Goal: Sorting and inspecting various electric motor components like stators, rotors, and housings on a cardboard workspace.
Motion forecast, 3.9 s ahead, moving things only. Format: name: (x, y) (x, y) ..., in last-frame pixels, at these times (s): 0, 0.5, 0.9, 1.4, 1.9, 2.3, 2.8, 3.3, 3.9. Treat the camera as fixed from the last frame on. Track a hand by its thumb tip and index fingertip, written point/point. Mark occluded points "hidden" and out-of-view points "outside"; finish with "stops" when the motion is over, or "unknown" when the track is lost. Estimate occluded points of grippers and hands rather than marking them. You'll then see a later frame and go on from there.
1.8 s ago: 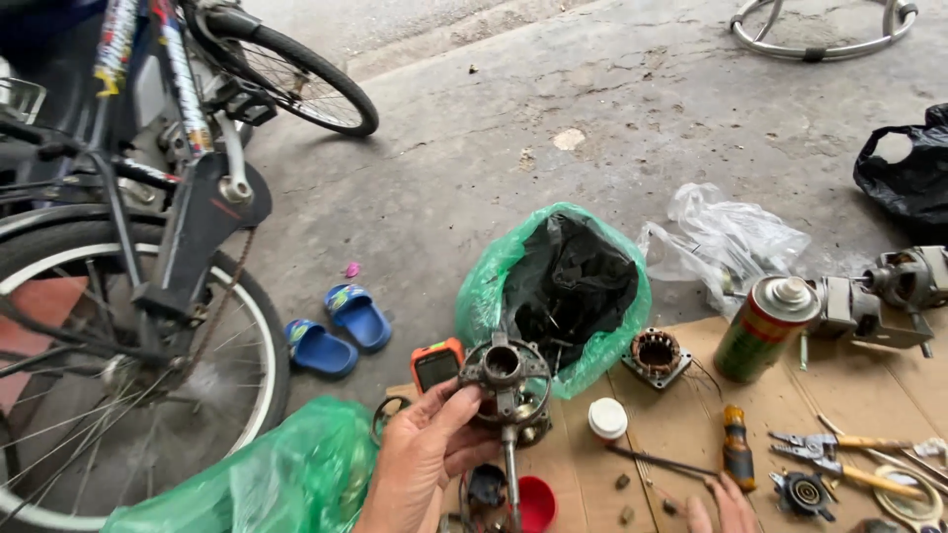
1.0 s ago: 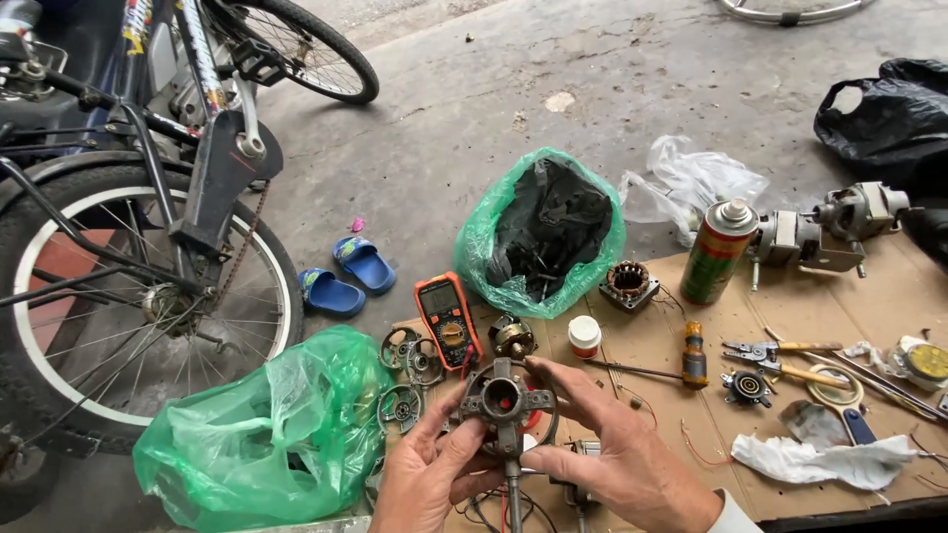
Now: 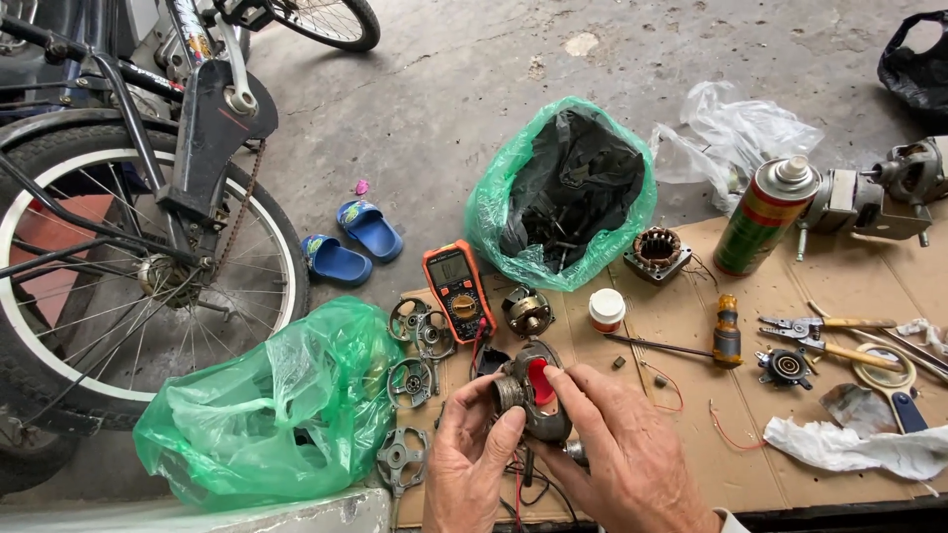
metal motor end housing with tubular hub and rod: (533, 394) (540, 400) (545, 404) (558, 411) (562, 416) (532, 396) (517, 403) (512, 411) (514, 410)
left hand: (518, 417)/(501, 381) (515, 419)/(515, 384) (510, 418)/(519, 387) (525, 428)/(523, 389) (521, 425)/(528, 391) (493, 404)/(503, 384) (482, 413)/(510, 391) (485, 421)/(497, 394) (490, 413)/(490, 382)
right hand: (530, 438)/(555, 370) (549, 457)/(574, 324) (555, 442)/(557, 340) (577, 389)/(576, 354) (581, 378)/(563, 379) (538, 450)/(561, 343) (524, 478)/(556, 356) (519, 487)/(549, 361) (522, 485)/(551, 362)

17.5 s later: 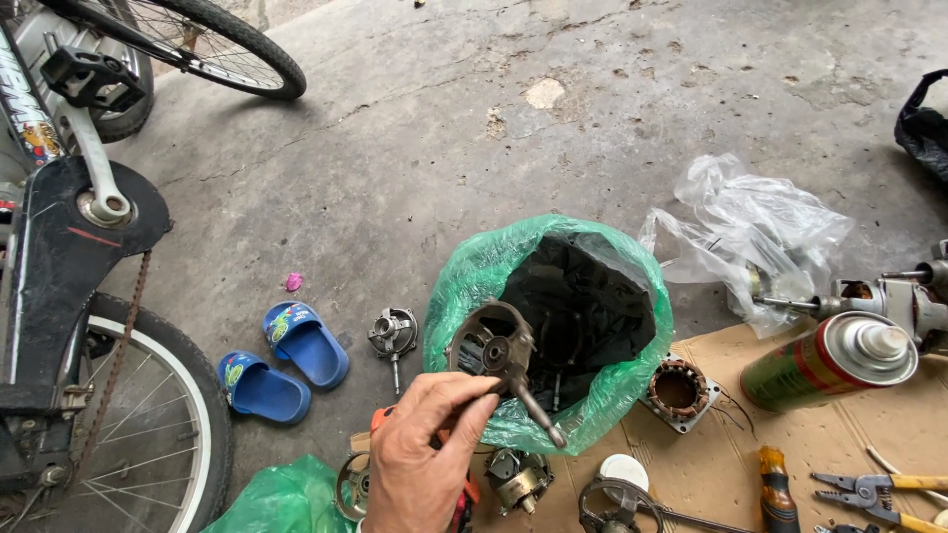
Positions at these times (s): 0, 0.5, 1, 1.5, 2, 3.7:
spoked metal motor end housing with rod: (492, 348) (494, 360) (519, 393) (562, 499) (512, 462) (335, 380)
left hand: (489, 403)/(495, 384) (498, 415)/(501, 398) (517, 463)/(520, 444) outside (494, 527)/(489, 518) (359, 389)/(356, 394)

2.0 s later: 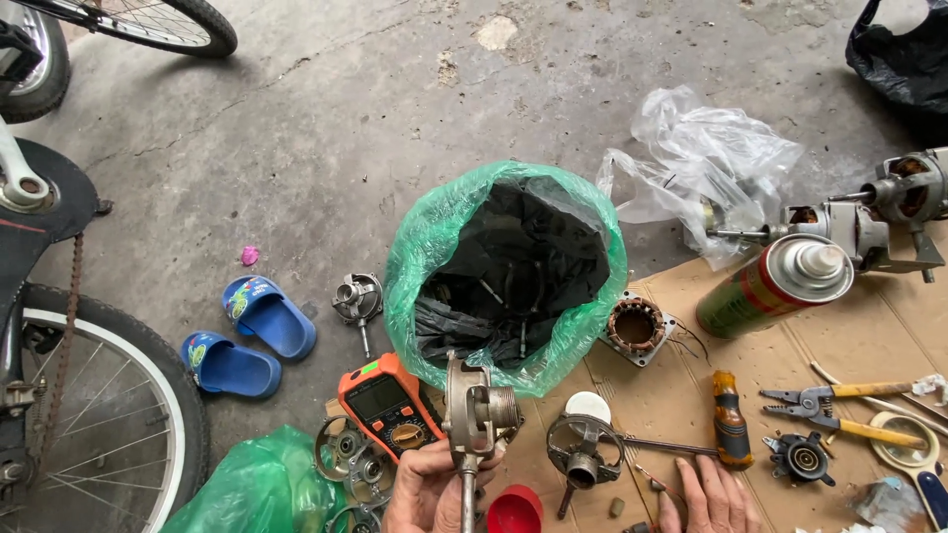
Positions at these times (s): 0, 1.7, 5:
spoked metal motor end housing with rod: (474, 410) (298, 351) (322, 372)
left hand: (463, 472)/(459, 464) (330, 357)/(328, 362) (539, 391)/(472, 303)
right hand: (666, 490)/(683, 460) (659, 475)/(675, 451) (657, 470)/(677, 448)

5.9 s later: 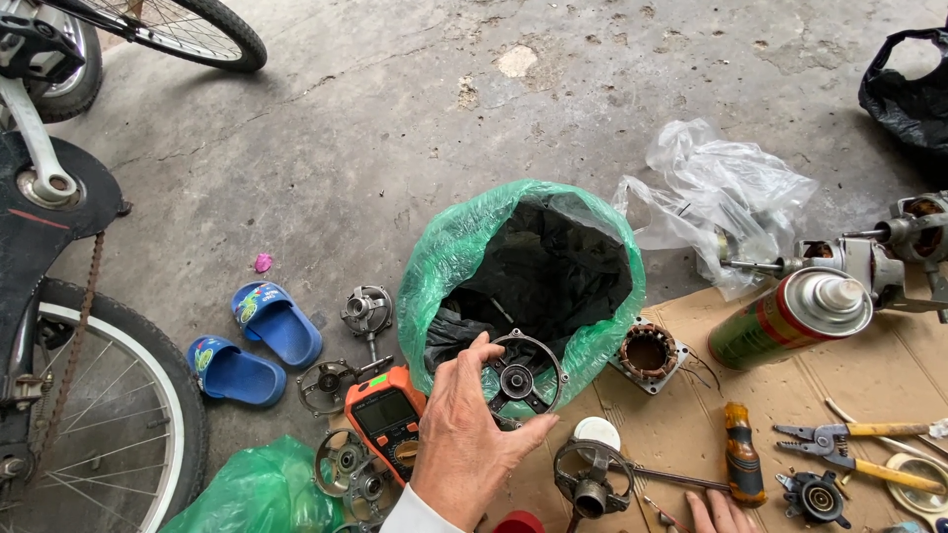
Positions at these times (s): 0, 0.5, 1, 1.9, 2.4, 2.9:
round dark spoked motor end cap: (517, 379) (520, 377) (548, 402) (563, 396) (560, 390) (558, 374)
left hand: (550, 422)/(503, 356) (548, 424)/(506, 354) (574, 429)/(534, 385) (589, 449)/(553, 381) (591, 437)/(555, 382) (567, 409)/(552, 379)

